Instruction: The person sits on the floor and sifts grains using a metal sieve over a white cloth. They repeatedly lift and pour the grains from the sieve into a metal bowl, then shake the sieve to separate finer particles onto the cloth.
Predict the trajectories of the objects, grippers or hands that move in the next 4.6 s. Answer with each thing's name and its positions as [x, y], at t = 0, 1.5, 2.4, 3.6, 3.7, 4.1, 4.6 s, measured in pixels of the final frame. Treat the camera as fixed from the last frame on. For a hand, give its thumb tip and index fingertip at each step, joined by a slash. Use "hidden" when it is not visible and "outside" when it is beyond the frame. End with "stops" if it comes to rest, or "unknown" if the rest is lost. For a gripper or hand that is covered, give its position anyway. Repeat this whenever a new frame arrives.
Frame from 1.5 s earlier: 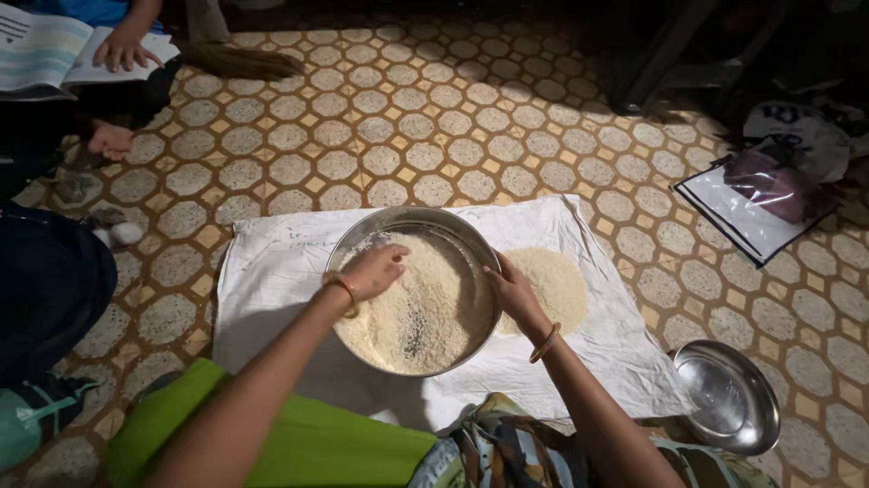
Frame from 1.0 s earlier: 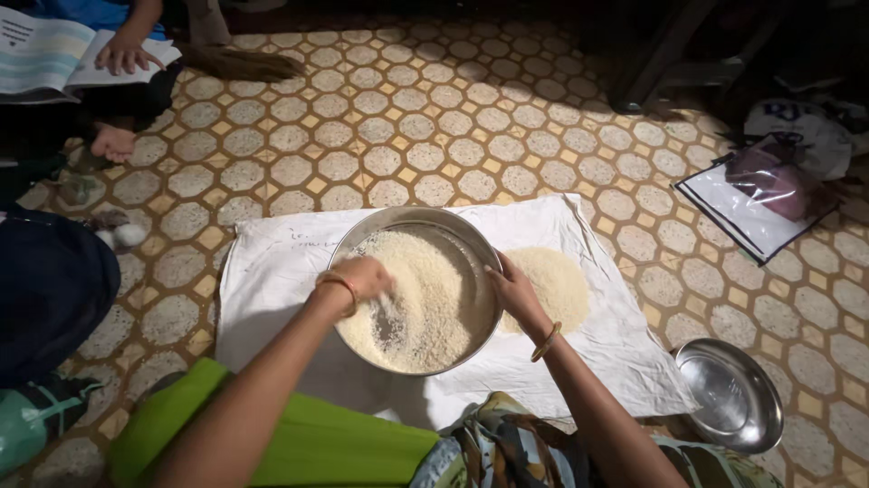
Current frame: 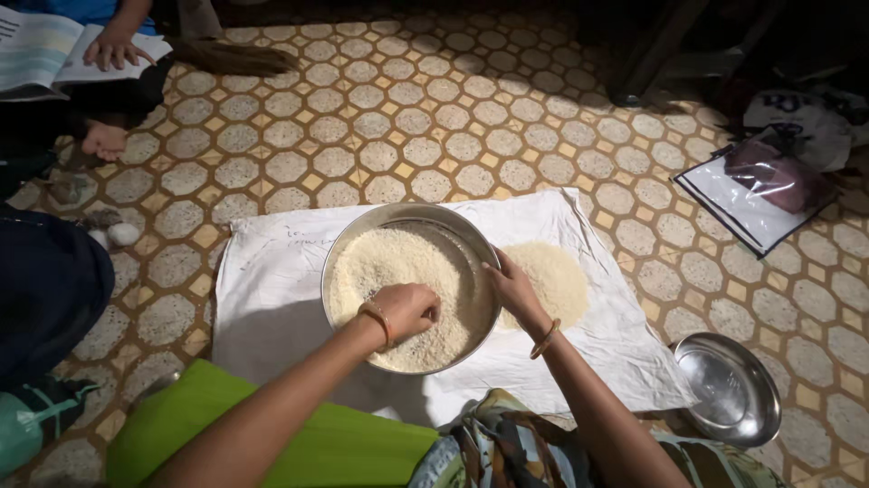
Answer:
left hand: [425, 322]/[428, 321] [467, 350]/[465, 352] [445, 276]/[438, 280] [277, 239]/[275, 247] [349, 244]/[349, 248] [424, 346]/[424, 342] [421, 335]/[421, 337]

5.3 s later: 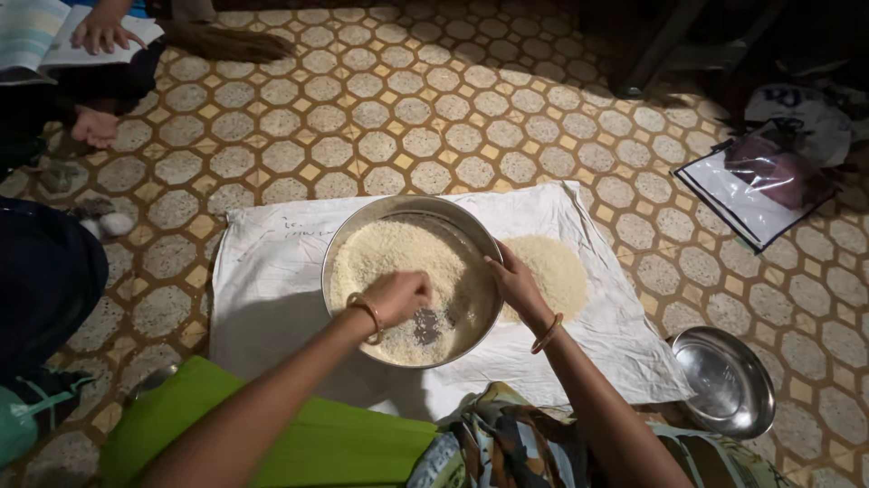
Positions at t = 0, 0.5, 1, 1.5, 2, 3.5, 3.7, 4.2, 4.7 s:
left hand: [432, 303]/[426, 303] [438, 289]/[436, 294] [482, 294]/[483, 301] [433, 249]/[432, 258] [366, 279]/[363, 276] [409, 338]/[414, 322] [394, 280]/[401, 284] [386, 267]/[401, 266] [382, 273]/[370, 261]

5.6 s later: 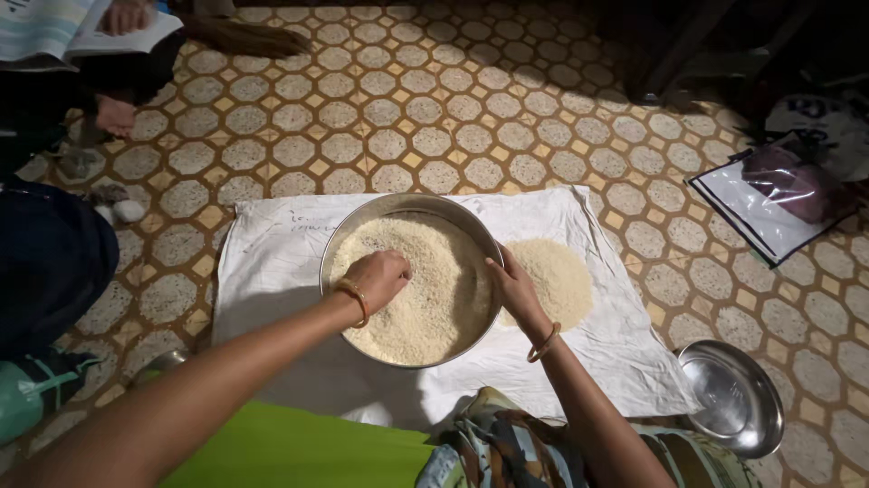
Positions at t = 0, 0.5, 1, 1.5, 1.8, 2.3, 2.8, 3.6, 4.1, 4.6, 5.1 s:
left hand: [405, 280]/[404, 279] [404, 279]/[404, 281] [403, 271]/[398, 272] [401, 271]/[397, 271] [406, 276]/[401, 276] [407, 270]/[399, 272] [366, 240]/[372, 236] [410, 288]/[389, 247] [424, 254]/[397, 212] [420, 324]/[421, 307] [402, 266]/[408, 252]

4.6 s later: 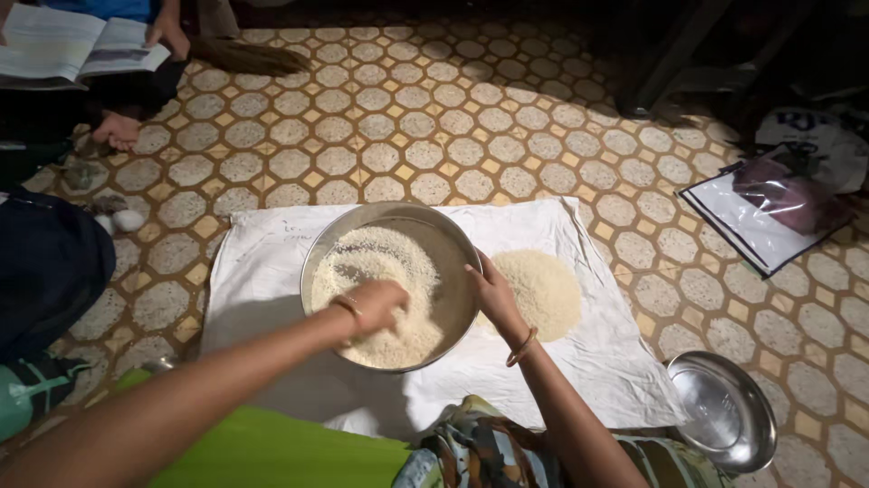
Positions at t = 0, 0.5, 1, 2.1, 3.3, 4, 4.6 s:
left hand: [399, 335]/[401, 319] [383, 278]/[390, 264] [367, 291]/[399, 272] [377, 302]/[366, 306] [390, 265]/[405, 258] [398, 262]/[405, 252] [418, 326]/[420, 313]

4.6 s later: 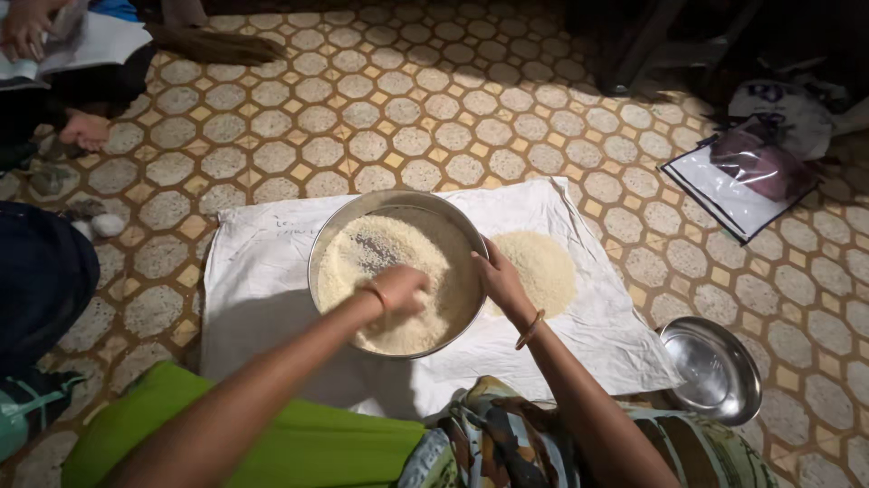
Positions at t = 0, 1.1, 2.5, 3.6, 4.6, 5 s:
left hand: [428, 311]/[428, 299] [409, 253]/[409, 257] [425, 336]/[408, 290] [407, 319]/[407, 301] [441, 316]/[459, 305] [382, 328]/[404, 327]

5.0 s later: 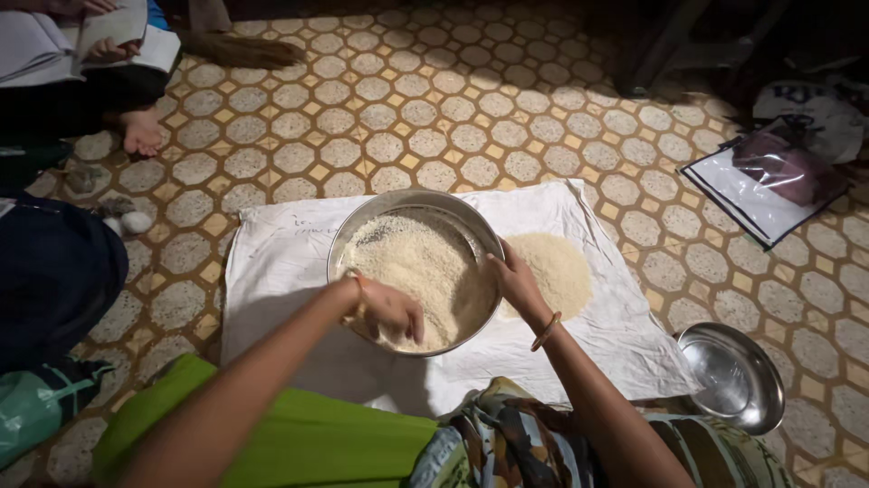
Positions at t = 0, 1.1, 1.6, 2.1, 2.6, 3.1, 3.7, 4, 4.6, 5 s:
round metal sieve: [415, 272] [581, 183] [584, 212] [571, 202] [570, 169] [452, 208] [550, 213] [533, 240] [530, 251] [532, 251]
left hand: [394, 324]/[415, 324] [350, 181]/[359, 186] [406, 215]/[400, 215] [412, 226]/[403, 221] [406, 222]/[398, 229] [387, 241]/[375, 239] [377, 248]/[364, 243] [388, 242]/[387, 251] [430, 235]/[423, 238] [517, 210]/[515, 212]
right hand: [491, 256]/[492, 236] [614, 238]/[624, 224] [599, 258]/[635, 235] [593, 255]/[626, 222] [598, 234]/[641, 212] [490, 273]/[530, 229] [571, 259]/[599, 256] [562, 277]/[584, 270] [574, 287]/[568, 294] [572, 292]/[569, 297]

